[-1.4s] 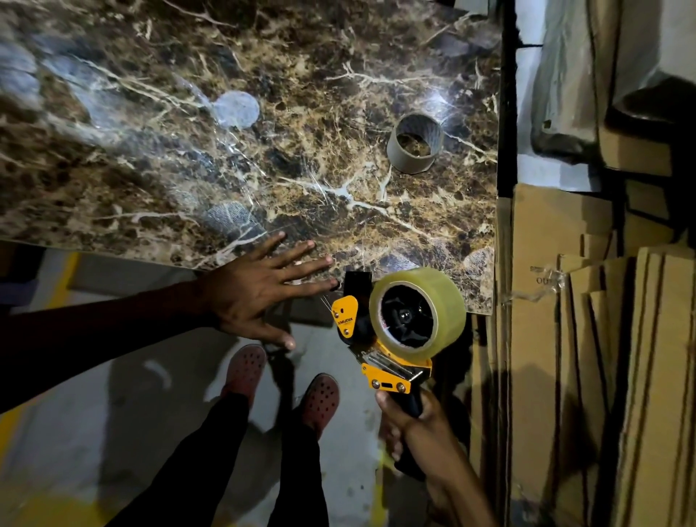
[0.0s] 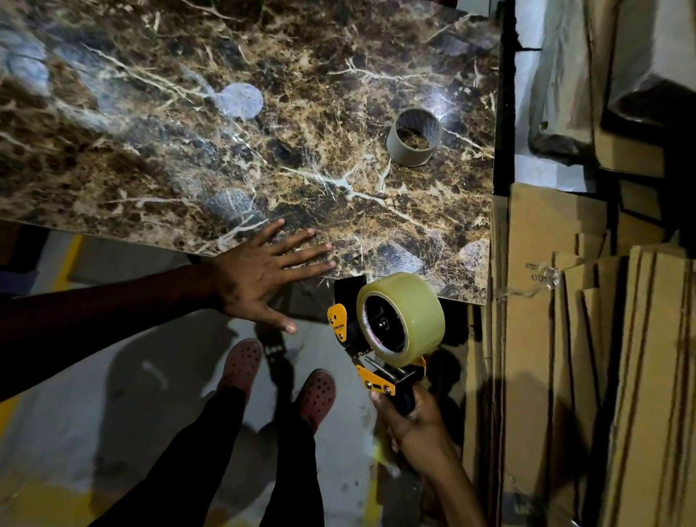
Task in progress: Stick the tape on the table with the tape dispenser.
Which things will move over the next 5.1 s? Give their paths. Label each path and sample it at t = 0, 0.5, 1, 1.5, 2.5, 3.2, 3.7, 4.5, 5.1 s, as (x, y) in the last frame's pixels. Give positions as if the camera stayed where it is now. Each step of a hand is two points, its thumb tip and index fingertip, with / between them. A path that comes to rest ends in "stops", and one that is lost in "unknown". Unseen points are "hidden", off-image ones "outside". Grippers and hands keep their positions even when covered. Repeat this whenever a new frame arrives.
orange and black tape dispenser with clear tape roll: (381, 339) (380, 341) (369, 347) (365, 348) (358, 351) (352, 346) (354, 354) (363, 413) (383, 330)
left hand: (295, 328)/(331, 258) (297, 329)/(333, 260) (294, 333)/(332, 263) (293, 333)/(332, 262) (290, 337)/(332, 263) (282, 341)/(330, 260) (282, 342)/(330, 259) (283, 346)/(333, 262) (287, 319)/(307, 226)
right hand: (371, 391)/(374, 397) (363, 392)/(376, 413) (349, 395)/(354, 412) (336, 394)/(343, 404) (320, 390)/(330, 420) (334, 396)/(344, 419) (317, 395)/(328, 428) (331, 452)/(332, 469) (354, 369)/(343, 392)

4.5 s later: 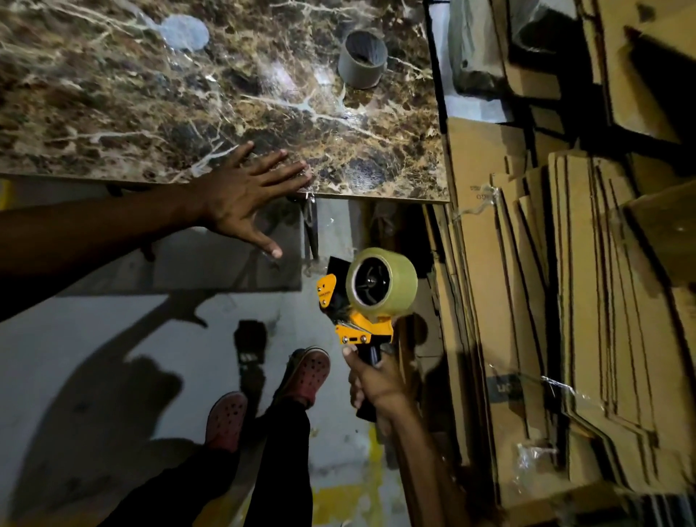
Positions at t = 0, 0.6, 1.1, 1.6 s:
orange and black tape dispenser with clear tape roll: (364, 310) (374, 209) (349, 97) (344, 99)
left hand: (281, 254)/(312, 172) (280, 228)/(280, 144) (286, 141)/(263, 64) (286, 138)/(257, 65)
right hand: (342, 350)/(346, 364) (355, 249)/(348, 274) (336, 115)/(324, 151) (327, 128)/(321, 153)

